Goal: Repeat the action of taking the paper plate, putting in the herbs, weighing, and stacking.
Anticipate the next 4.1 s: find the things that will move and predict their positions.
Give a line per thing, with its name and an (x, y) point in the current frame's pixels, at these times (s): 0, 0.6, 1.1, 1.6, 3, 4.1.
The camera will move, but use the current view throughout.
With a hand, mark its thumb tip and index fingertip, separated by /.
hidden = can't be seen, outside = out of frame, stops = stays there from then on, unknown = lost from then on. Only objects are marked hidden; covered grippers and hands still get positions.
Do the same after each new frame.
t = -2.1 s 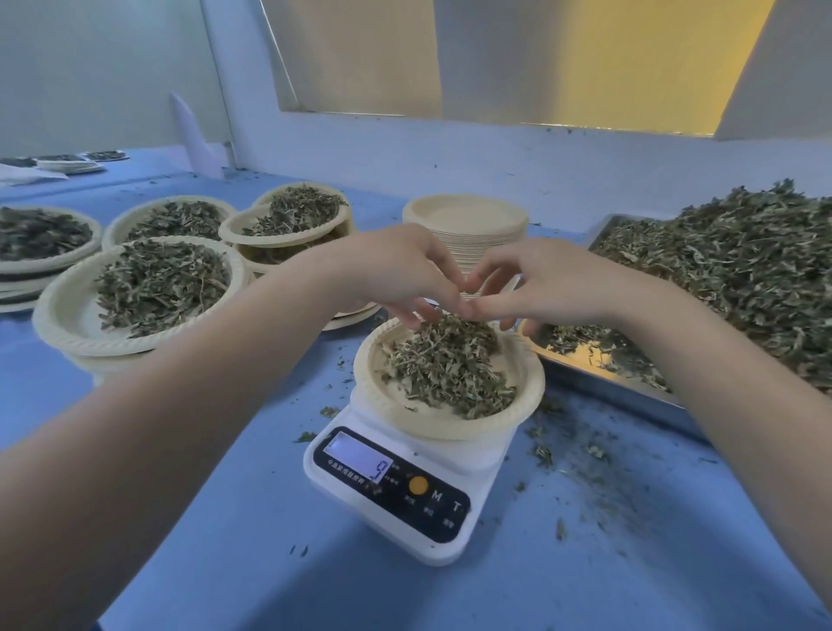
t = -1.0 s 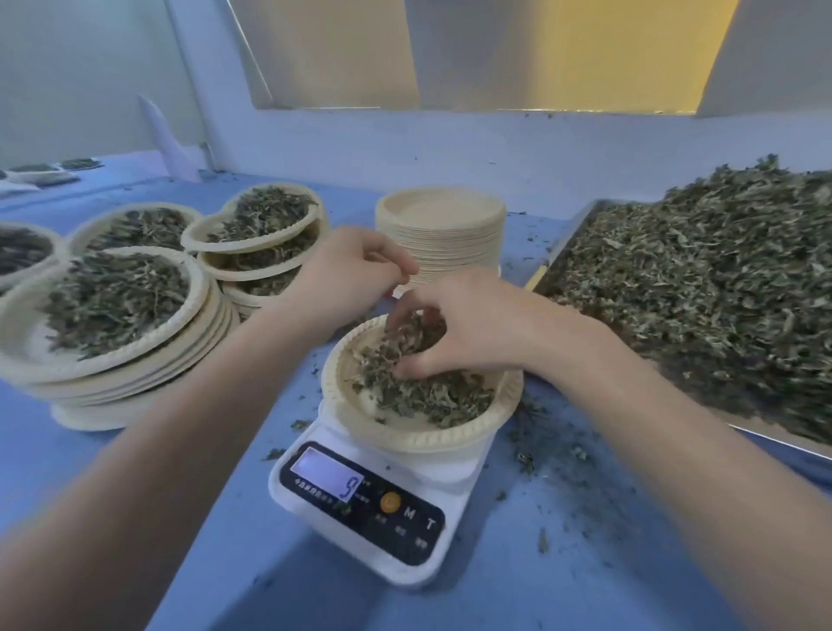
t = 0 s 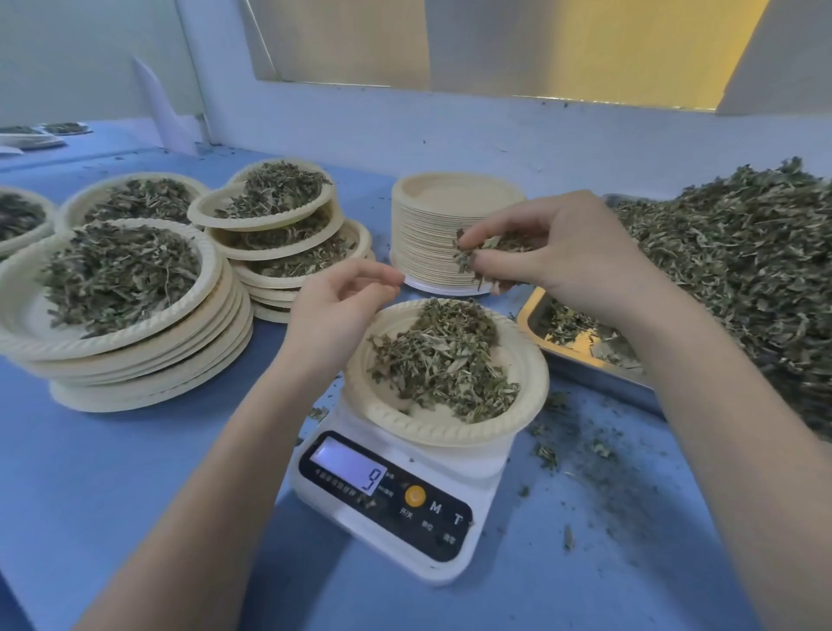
pinch of dried herbs: hidden hidden hidden (422, 334) (520, 268) hidden
left hand: (390, 287)/(407, 279) (393, 291)/(409, 279) (389, 289)/(405, 276) (382, 289)/(398, 278) (388, 291)/(405, 278) (381, 304)/(390, 287)
right hand: (472, 258)/(462, 247) (532, 306)/(538, 303) (400, 346)/(398, 296) (417, 330)/(406, 329) (529, 261)/(518, 261) (465, 363)/(466, 265)

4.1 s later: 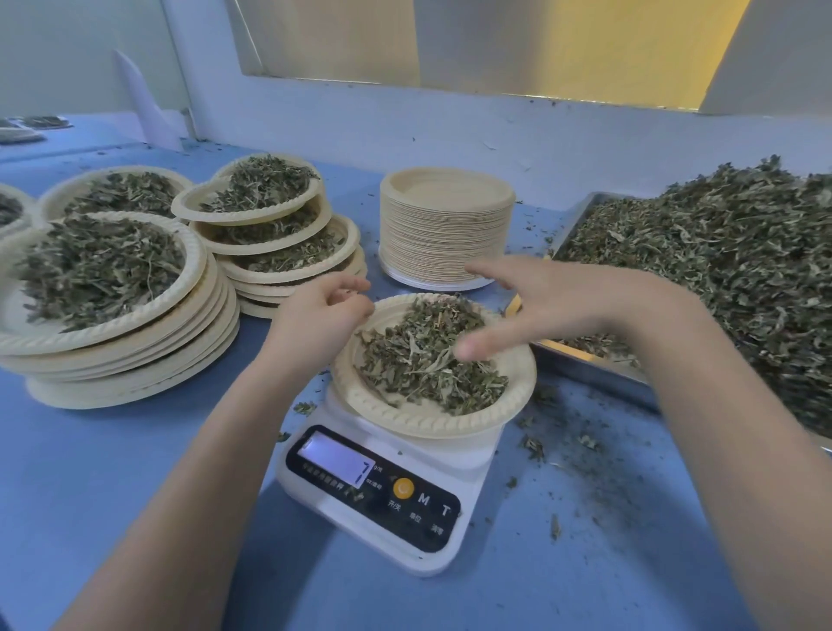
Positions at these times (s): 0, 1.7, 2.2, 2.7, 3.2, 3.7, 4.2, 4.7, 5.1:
paper plate with herbs: (434, 364) outside outside outside stops
paper plate with herbs: hidden hidden hidden hidden (461, 184) (456, 184) (461, 123) (425, 338) (427, 357)
left hand: (370, 298)/(379, 281) outside outside (51, 103)/(61, 97) (421, 158)/(413, 151) (394, 190)/(407, 191) (381, 124)/(393, 118) (336, 333)/(342, 300) (357, 305)/(332, 294)
right hand: (453, 355)/(454, 260) (9, 201)/outside outside (52, 73)/(54, 78) (470, 145)/(459, 149) (506, 198)/(509, 184) (519, 139)/(529, 127) (482, 327)/(504, 327) (469, 324)/(486, 274)

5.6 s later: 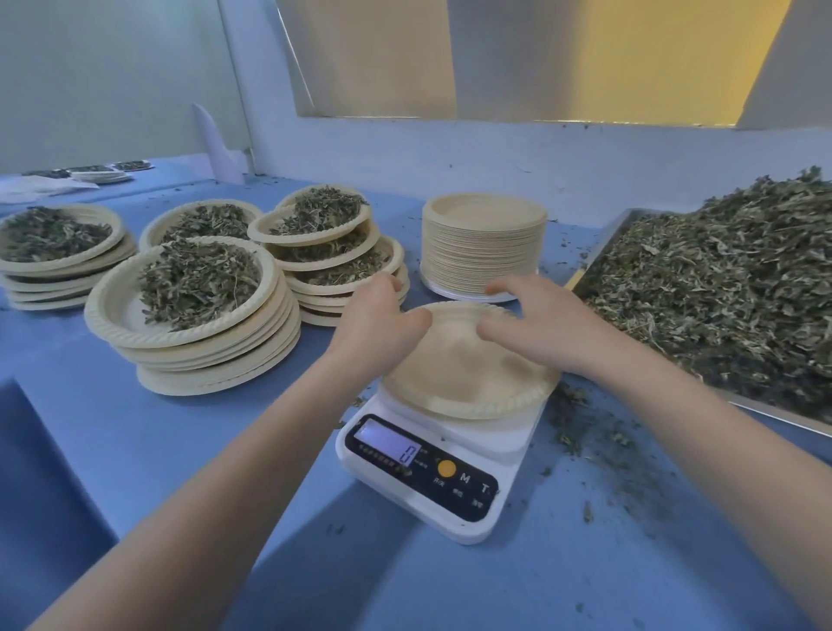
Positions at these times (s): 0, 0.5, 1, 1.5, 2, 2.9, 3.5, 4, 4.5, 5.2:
handful of dried herbs: hidden hidden (650, 293) (635, 330) (662, 278) (473, 358) stops
clump of dried herbs: hidden hidden hidden hidden hidden hidden hidden hidden (476, 292) (474, 264)
left hand: (422, 306)/(402, 277) (581, 289)/(584, 261) (647, 347)/(619, 270) (633, 364)/(616, 302) (647, 305)/(651, 265) (445, 319)/(460, 277) (443, 284)/(466, 281) (448, 284)/(464, 274) (435, 239)/(468, 246) (439, 227)/(463, 256)
right hand: (476, 319)/(477, 273) (580, 299)/(572, 274) (657, 308)/(657, 248) (637, 365)/(633, 311) (653, 302)/(635, 251) (477, 324)/(461, 289) (458, 296)/(450, 285) (428, 339)/(439, 303) (440, 258)/(435, 254) (446, 247)/(454, 247)

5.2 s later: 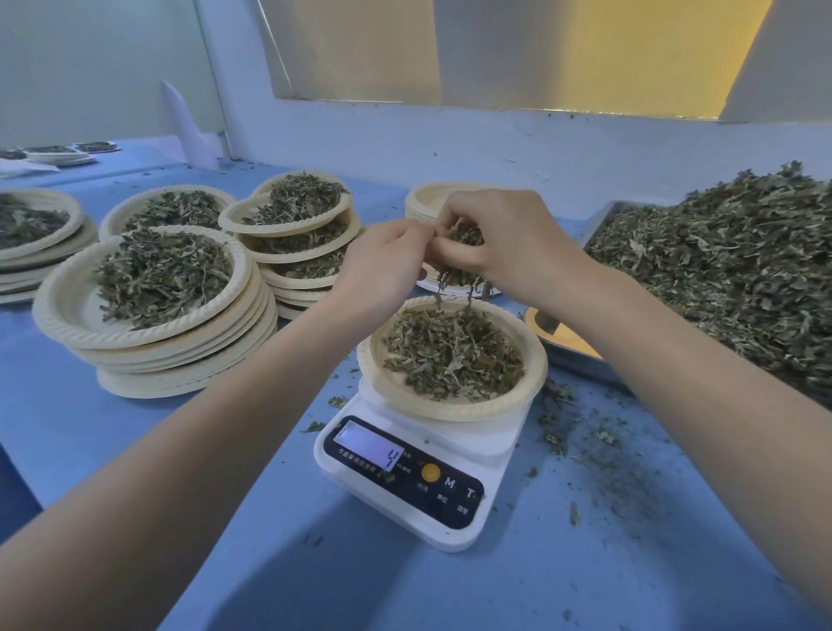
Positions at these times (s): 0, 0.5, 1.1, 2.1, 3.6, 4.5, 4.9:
paper plate with herbs: (452, 356) (452, 356) (452, 356) (452, 356) (139, 165) (33, 233) (22, 224)
handful of dried herbs: (451, 351) (451, 351) (451, 351) (451, 351) (126, 153) (24, 228) (3, 222)
clump of dried herbs: (459, 258) (459, 259) (460, 266) (637, 326) hidden hidden hidden
left hand: (422, 219)/(448, 250) (424, 224)/(454, 250) (432, 223)/(455, 252) (608, 249)/(600, 278) outside/(7, 109) outside outside
right hand: (430, 240)/(439, 239) (425, 241)/(437, 244) (430, 245)/(440, 235) (609, 277)/(620, 294) (194, 181)/(197, 112) (57, 199)/(60, 207) (55, 182)/(72, 167)

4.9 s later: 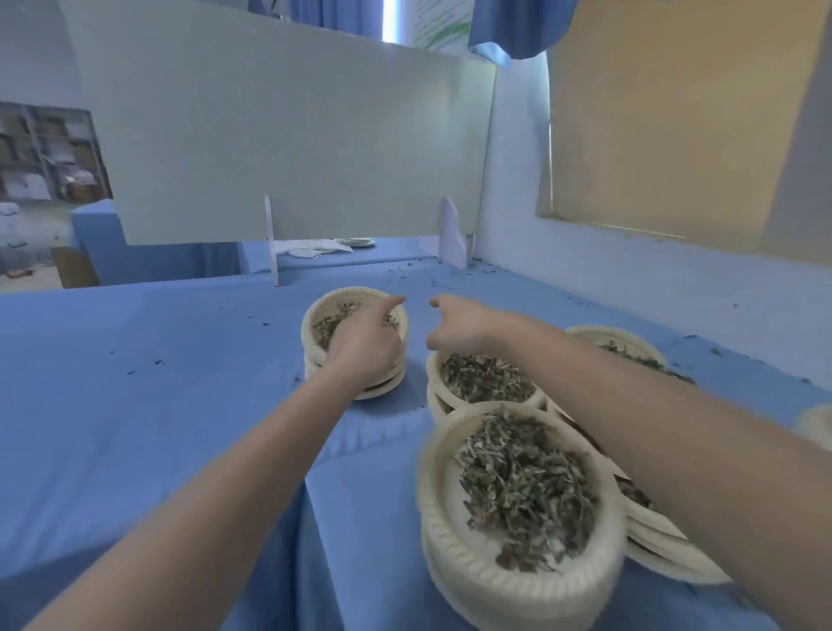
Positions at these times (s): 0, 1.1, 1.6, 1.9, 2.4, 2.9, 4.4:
beige paper plate: (819, 427) outside outside outside outside outside outside
left hand: (375, 327)/(399, 289) (821, 455)/(795, 452) outside outside outside outside/(762, 571) outside
right hand: (432, 337)/(436, 315) outside outside outside outside outside unknown

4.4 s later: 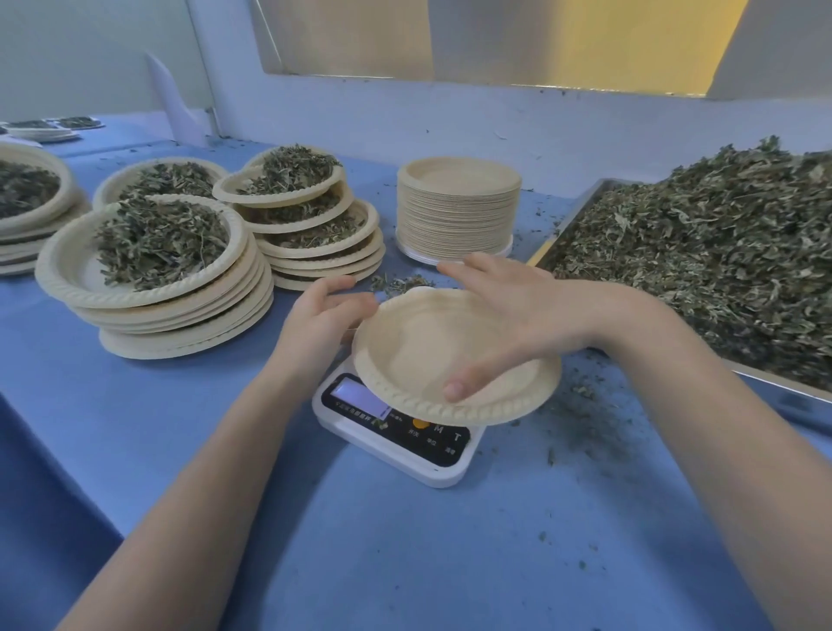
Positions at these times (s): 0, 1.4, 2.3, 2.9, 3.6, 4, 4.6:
beige paper plate: (455, 355) (428, 328) (444, 328) stops
handful of dried herbs: hidden hidden hidden (643, 286) (615, 311) (654, 253) (654, 214)
left hand: (374, 301)/(361, 276) (359, 289)/(352, 275) (488, 231)/(508, 208) (612, 297)/(596, 257) (608, 344)/(596, 286) (640, 280)/(651, 216) (643, 253)/(650, 207)
right hand: (448, 395)/(431, 263) (448, 447)/(388, 286) (477, 341)/(466, 222) (655, 324)/(651, 261) (631, 354)/(611, 284) (645, 283)/(634, 234) (651, 238)/(637, 191)

